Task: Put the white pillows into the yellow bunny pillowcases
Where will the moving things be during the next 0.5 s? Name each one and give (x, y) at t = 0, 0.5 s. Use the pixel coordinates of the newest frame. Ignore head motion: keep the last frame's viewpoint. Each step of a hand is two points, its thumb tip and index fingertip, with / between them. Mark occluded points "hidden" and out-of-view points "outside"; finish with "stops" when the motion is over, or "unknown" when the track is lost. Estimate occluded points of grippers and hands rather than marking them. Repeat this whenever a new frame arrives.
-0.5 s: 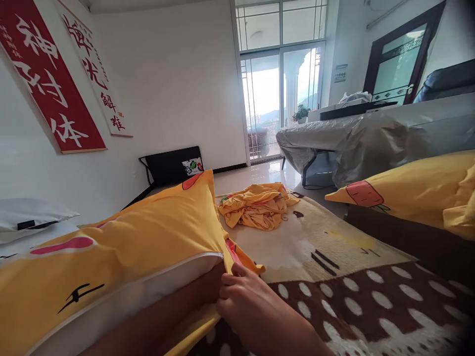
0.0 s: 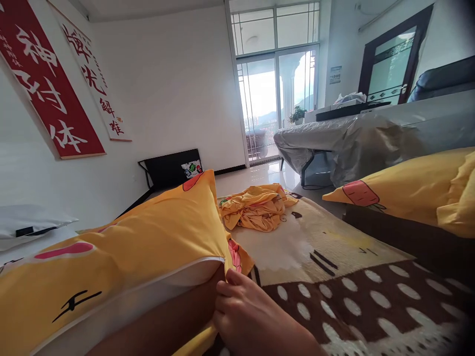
white pillow in yellow bunny pillowcase: (126, 274) (126, 284)
left hand: (236, 289)/(231, 276) (162, 271)/(179, 279)
right hand: (215, 325)/(225, 330) (226, 261)/(217, 245)

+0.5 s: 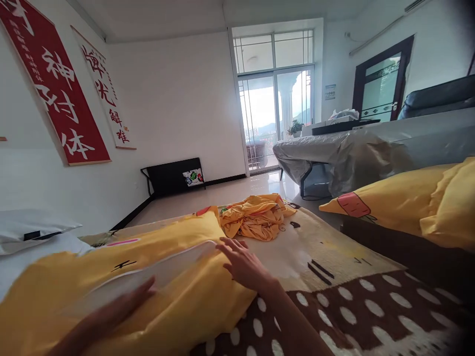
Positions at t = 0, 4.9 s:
white pillow in yellow bunny pillowcase: (134, 287) (195, 257)
right hand: (227, 267)/(219, 251) (232, 264)/(238, 273)

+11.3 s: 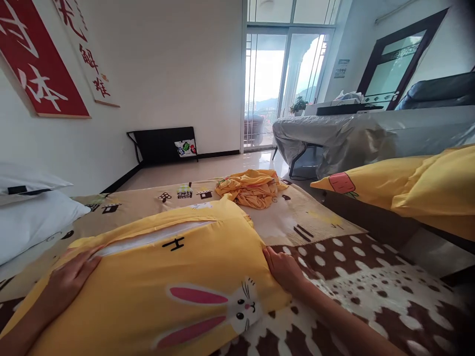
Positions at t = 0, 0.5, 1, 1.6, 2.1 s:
white pillow in yellow bunny pillowcase: (160, 277) (167, 261) (171, 248) (163, 252) (166, 255)
left hand: (93, 255)/(101, 249) (187, 204)/(192, 207) (210, 216)/(211, 211) (204, 216)/(208, 213) (167, 223)/(181, 213)
right hand: (267, 250)/(268, 258) (219, 208)/(219, 209) unknown

